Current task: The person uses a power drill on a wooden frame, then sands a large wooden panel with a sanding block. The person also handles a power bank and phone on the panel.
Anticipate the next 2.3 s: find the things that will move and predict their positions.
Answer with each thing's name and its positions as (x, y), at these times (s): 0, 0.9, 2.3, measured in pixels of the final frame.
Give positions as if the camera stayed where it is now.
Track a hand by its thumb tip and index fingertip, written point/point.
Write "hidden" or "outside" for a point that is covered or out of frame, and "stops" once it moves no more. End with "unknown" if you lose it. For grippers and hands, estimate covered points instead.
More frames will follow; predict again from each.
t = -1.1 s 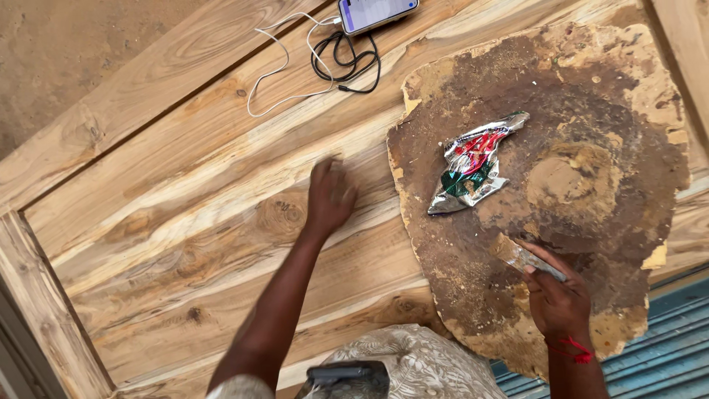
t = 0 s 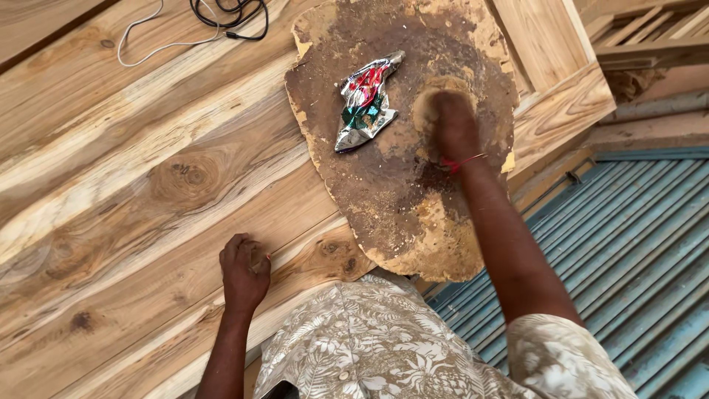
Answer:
crumpled silver, red and green foil packet: (366, 103) (366, 103) (384, 123)
left hand: (266, 257)/(258, 246) (379, 111)/(352, 74) (408, 107)/(413, 100)
right hand: (444, 116)/(434, 99) (462, 131)/(447, 114) (463, 115)/(450, 98)

